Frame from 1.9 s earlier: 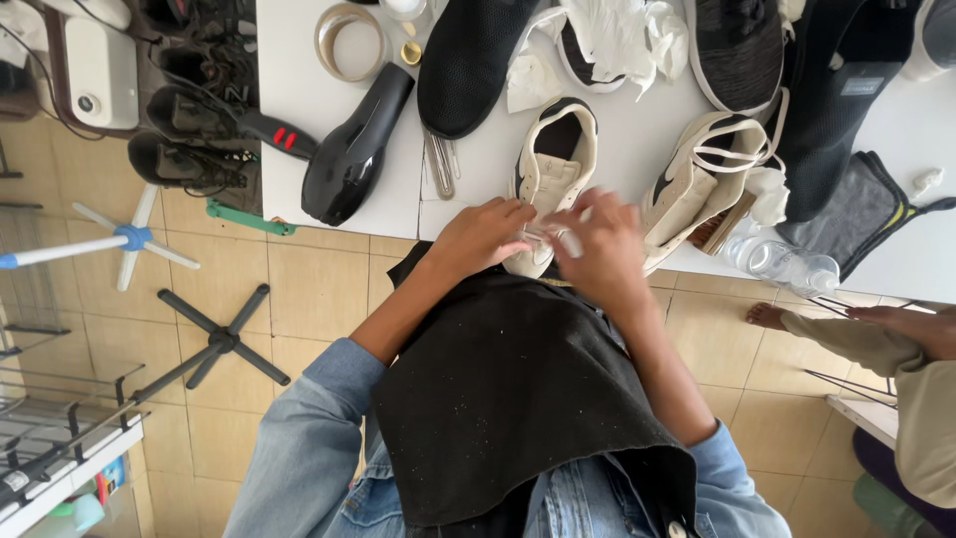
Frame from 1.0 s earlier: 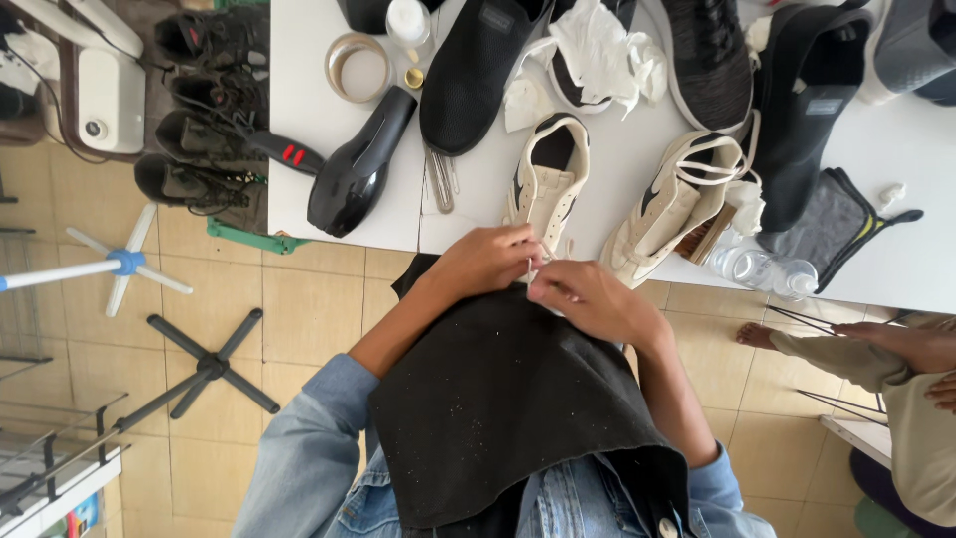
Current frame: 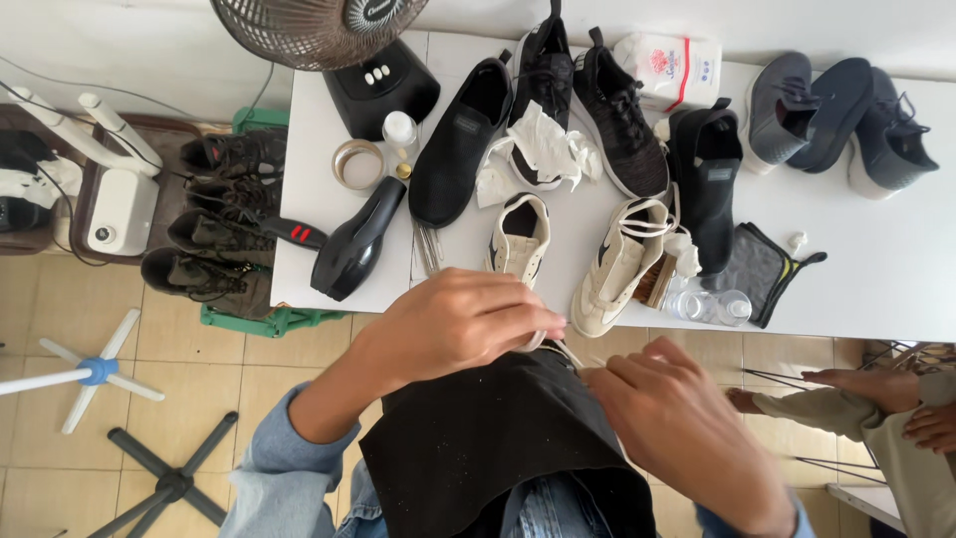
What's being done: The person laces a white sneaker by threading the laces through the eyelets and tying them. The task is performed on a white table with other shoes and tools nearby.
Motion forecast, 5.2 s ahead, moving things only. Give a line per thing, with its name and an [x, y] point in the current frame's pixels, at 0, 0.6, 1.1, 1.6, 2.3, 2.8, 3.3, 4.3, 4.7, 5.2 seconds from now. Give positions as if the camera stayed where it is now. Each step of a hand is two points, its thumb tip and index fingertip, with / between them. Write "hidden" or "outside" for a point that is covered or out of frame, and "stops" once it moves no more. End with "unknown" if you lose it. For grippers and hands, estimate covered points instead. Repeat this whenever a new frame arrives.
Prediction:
white shoelace: [550, 344] [629, 273] [698, 219] [720, 234] [715, 209] [629, 184] [633, 211] [793, 234] [817, 247] [783, 258]
left hand: [548, 325]/[551, 323] [763, 153]/[755, 156] outside unknown
right hand: [606, 386]/[589, 384] [809, 198]/[786, 221] [922, 1]/outside outside outside/[908, 92] [526, 281]/[525, 271] [589, 299]/[569, 294] outside outside outside

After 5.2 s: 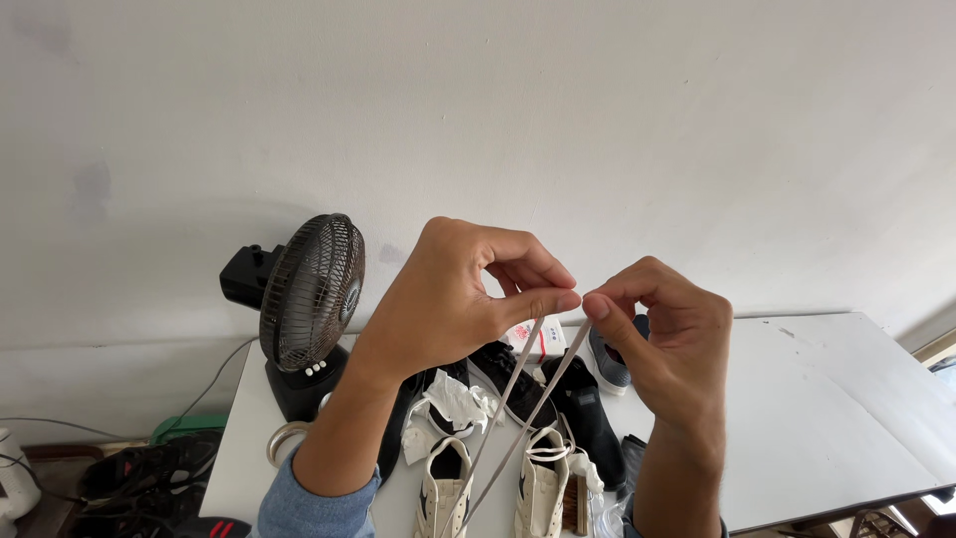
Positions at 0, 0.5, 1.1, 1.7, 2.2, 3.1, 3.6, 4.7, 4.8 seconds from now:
white shoelace: [520, 400] [515, 416] [463, 530] outside outside outside outside [462, 495] [463, 483]
white sneaker with black trim: [444, 490] [444, 490] [444, 490] [447, 505] [452, 511] [456, 525] stops
left hand: [584, 303]/[574, 295] [604, 339]/[596, 319] outside outside outside outside outside [447, 519]/[447, 522] [442, 518]/[441, 520]
right hand: [588, 295]/[597, 317] [582, 313]/[576, 305] [466, 534]/[460, 522] outside outside outside [496, 532]/[489, 524] [498, 496]/[479, 472] [506, 470]/[497, 472]

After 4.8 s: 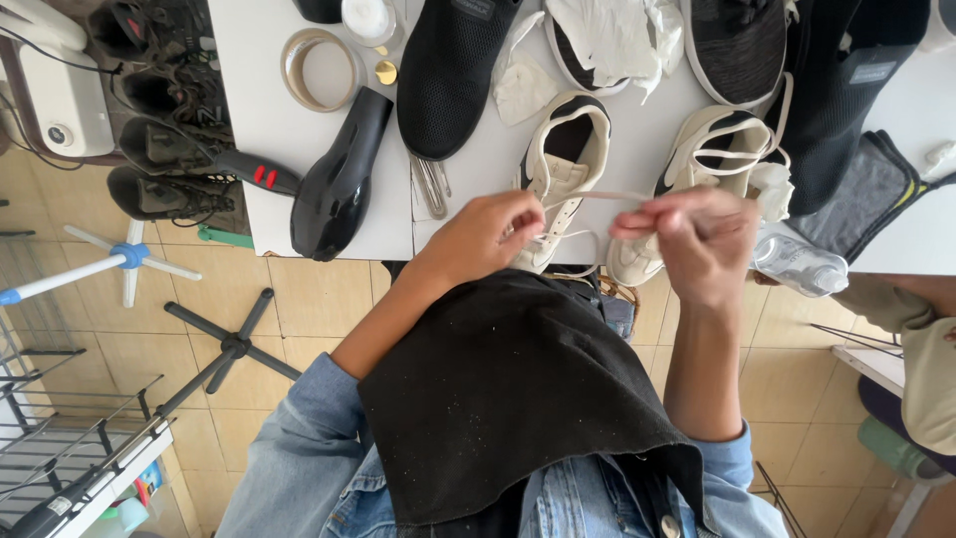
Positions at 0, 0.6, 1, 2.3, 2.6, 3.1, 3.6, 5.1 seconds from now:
white shoelace: [583, 199] [535, 233] [535, 233] [538, 245] [537, 245] [527, 240] [538, 244] [537, 240]
left hand: [540, 230]/[539, 229] [543, 251]/[543, 224] [535, 243]/[523, 221] [528, 241]/[505, 218] [495, 258]/[475, 264] [502, 268]/[494, 280] [520, 253]/[510, 256] [532, 228]/[518, 233]
right hand: [665, 215]/[646, 208] [539, 236]/[538, 232] [550, 226]/[552, 231] [529, 246]/[540, 247] [539, 252]/[550, 249] [540, 250]/[544, 246] [544, 256]/[548, 244] [552, 248]/[543, 230]

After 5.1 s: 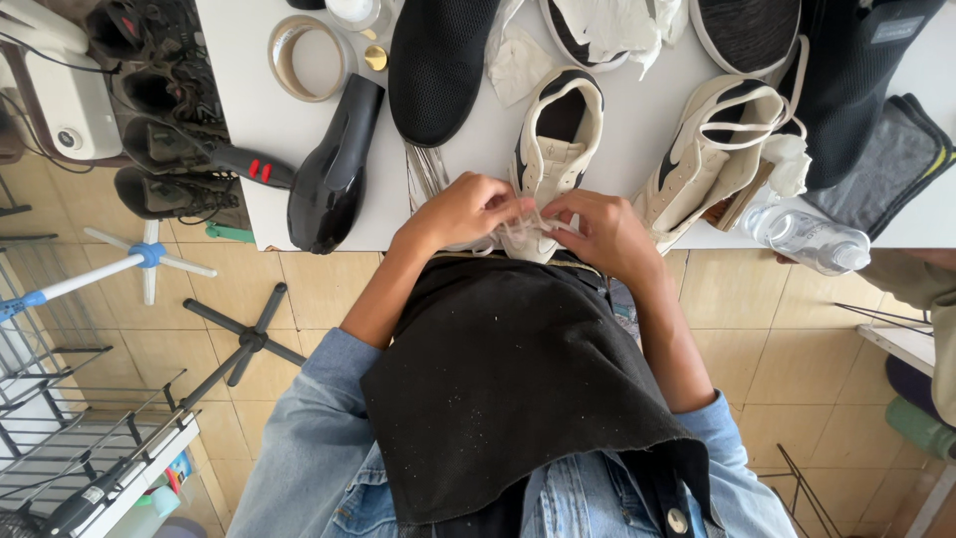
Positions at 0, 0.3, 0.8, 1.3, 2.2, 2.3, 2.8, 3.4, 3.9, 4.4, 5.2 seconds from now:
white shoelace: [535, 224] [532, 221] [529, 219] [526, 222] [516, 206] [517, 212] [528, 216] [533, 210] [541, 213] [551, 204] [546, 214]
left hand: [528, 212]/[515, 218] [494, 239]/[481, 231] [507, 231]/[497, 227] [514, 216]/[505, 221] [486, 184]/[473, 194] [512, 217]/[537, 168] [543, 234]/[535, 200] [524, 212]/[536, 195] [548, 218]/[546, 213] [557, 181]/[557, 179] [555, 205]/[547, 202]
right hand: [551, 233]/[541, 214] [550, 234]/[544, 217] [605, 184]/[597, 180] [544, 211]/[557, 211] [566, 212]/[565, 232] [542, 222]/[542, 232] [556, 212]/[563, 228] [556, 213]/[557, 222] [552, 214]/[556, 222] [584, 177]/[571, 169] [576, 211]/[608, 177]

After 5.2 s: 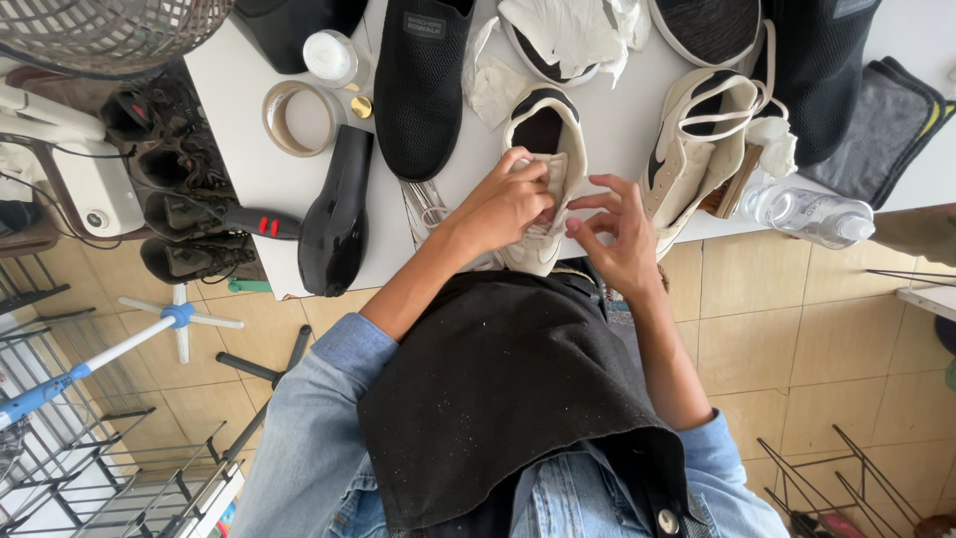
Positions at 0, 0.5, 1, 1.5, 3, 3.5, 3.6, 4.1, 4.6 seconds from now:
white shoelace: [541, 227] [549, 233] [573, 231] [567, 233] [598, 216] [595, 217] [599, 217] [555, 228] [583, 238]
white sneaker with black trim: [541, 176] [540, 177] [540, 179] [539, 176] [535, 185] [543, 183] [543, 184] [546, 200] [546, 200]
left hand: [549, 217]/[541, 215] [554, 225]/[547, 217] [544, 239]/[546, 226] [547, 239]/[541, 221] [543, 247]/[551, 215] [545, 251]/[548, 217] [548, 251]/[549, 218] [547, 235]/[517, 230] [544, 282]/[547, 298]
right hand: [567, 221]/[594, 184] [552, 233]/[560, 225] [646, 195]/[637, 193] [594, 241]/[597, 263] [628, 219]/[643, 207] [618, 213]/[635, 218] [625, 218]/[647, 221] [568, 229]/[578, 215] [636, 262]/[648, 272]

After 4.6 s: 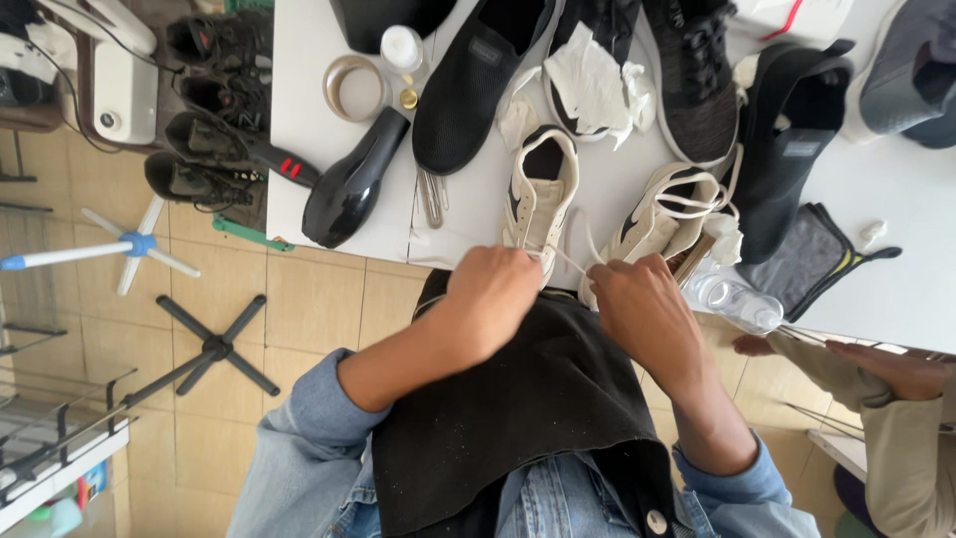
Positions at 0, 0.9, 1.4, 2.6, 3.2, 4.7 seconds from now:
white shoelace: [562, 254] [781, 471] outside outside outside [537, 267]
left hand: [519, 281]/[516, 296] [640, 291]/outside unknown
right hand: [598, 286]/[605, 299] [912, 396]/[796, 415] outside unknown

